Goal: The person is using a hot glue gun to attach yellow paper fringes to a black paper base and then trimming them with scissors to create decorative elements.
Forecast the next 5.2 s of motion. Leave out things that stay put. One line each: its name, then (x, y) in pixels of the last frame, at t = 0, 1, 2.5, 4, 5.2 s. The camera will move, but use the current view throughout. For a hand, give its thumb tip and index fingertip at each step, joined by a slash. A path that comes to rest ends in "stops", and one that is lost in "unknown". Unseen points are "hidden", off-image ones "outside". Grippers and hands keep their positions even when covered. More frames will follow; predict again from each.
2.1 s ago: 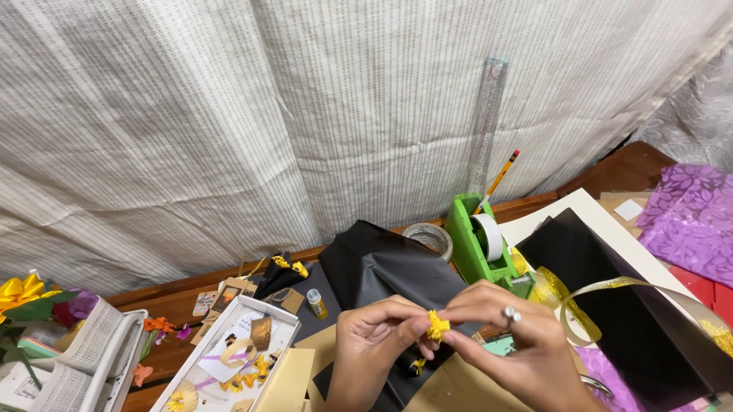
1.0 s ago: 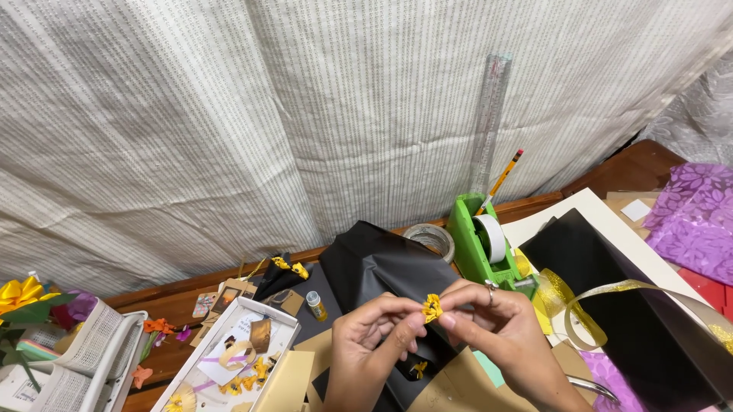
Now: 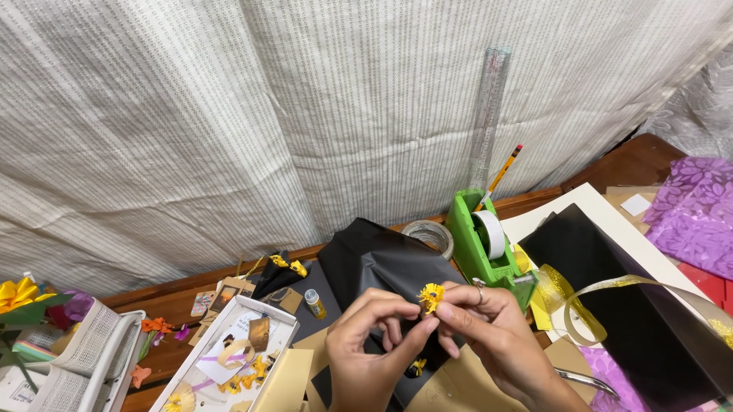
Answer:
yellow fringed paper strip: (431, 298) (435, 321) (433, 315) (436, 310) (430, 306)
left hand: (432, 317)/(422, 310) (427, 335)/(423, 324) (412, 320)/(418, 325) (453, 340)/(433, 287) (423, 309)/(427, 319)
right hand: (439, 310)/(430, 322) (438, 331)/(433, 324) (445, 325)/(428, 289) (443, 313)/(440, 272) (435, 323)/(436, 265)

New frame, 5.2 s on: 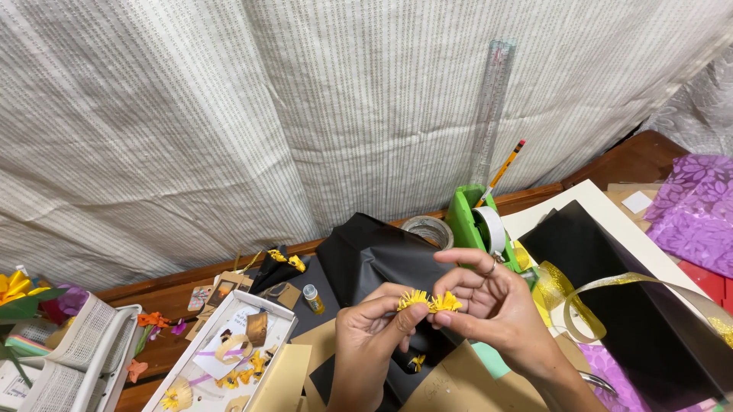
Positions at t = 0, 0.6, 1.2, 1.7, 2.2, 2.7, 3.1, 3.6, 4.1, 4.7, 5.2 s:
yellow fringed paper strip: (429, 302) (437, 305) (414, 295) (421, 298) (424, 305) (411, 297) (419, 303) (405, 292) (415, 322) (411, 310) (402, 304)
left hand: (423, 305)/(427, 315) (426, 309)/(427, 315) (400, 291)/(406, 302) (421, 303)/(426, 303) (426, 312)/(426, 319) (408, 302)/(406, 311) (416, 310)/(413, 318) (399, 295)/(400, 304) (422, 306)/(426, 305) (421, 308)/(422, 311) (409, 303)/(400, 327)
right hand: (435, 319)/(436, 260) (433, 321)/(432, 266) (436, 315)/(428, 269) (435, 315)/(437, 261) (427, 322)/(438, 311) (434, 318)/(433, 294) (428, 322)/(436, 296) (437, 309)/(436, 279) (432, 310)/(436, 276) (432, 320)/(435, 319) (436, 318)/(427, 292)

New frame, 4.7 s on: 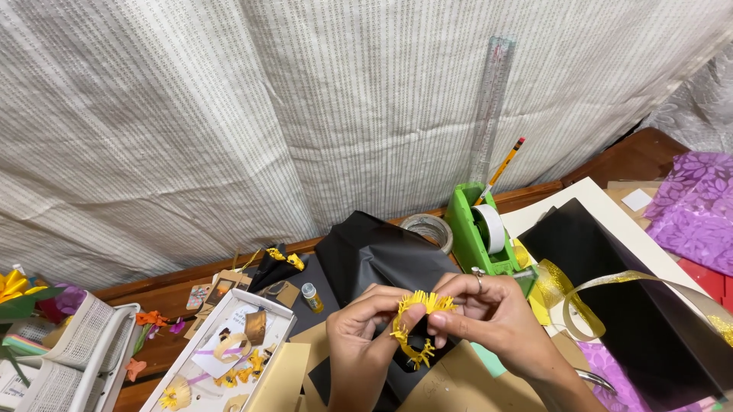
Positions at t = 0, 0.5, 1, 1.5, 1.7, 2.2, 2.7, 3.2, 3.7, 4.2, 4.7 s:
yellow fringed paper strip: (410, 309) (401, 303) (413, 314) (396, 303) (395, 301) (406, 315) (402, 316) (407, 318) stops
left hand: (420, 307)/(422, 311) (408, 302)/(399, 326) (421, 311)/(415, 320) (399, 301)/(396, 318) (399, 300)/(397, 304) (426, 308)/(429, 310) (422, 307)/(423, 315) (419, 310)/(425, 314) (430, 315)/(429, 321) (414, 311)/(418, 314) (436, 322)/(421, 298)
right hand: (432, 319)/(435, 318) (436, 317)/(426, 291) (435, 311)/(434, 283) (440, 311)/(439, 276) (442, 310)/(439, 268) (433, 320)/(435, 266) (434, 314)/(438, 267) (442, 336)/(435, 276) (433, 328)/(434, 271) (444, 326)/(436, 266) (443, 323)/(441, 257)

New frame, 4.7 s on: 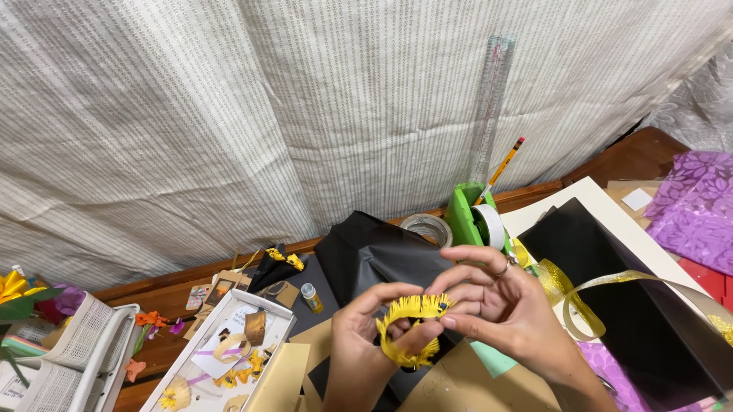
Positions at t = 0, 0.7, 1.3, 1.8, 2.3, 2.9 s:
yellow fringed paper strip: (404, 322) (407, 332) (401, 327) (400, 327) (412, 335) (394, 310)
left hand: (436, 321)/(421, 297) (425, 315)/(418, 317) (417, 309)/(409, 315) (416, 310)/(409, 316) (425, 311)/(419, 321) (404, 292)/(405, 292)
right hand: (443, 322)/(441, 256) (434, 319)/(438, 315) (444, 306)/(430, 302) (436, 318)/(434, 317) (433, 314)/(437, 316) (415, 292)/(414, 294)

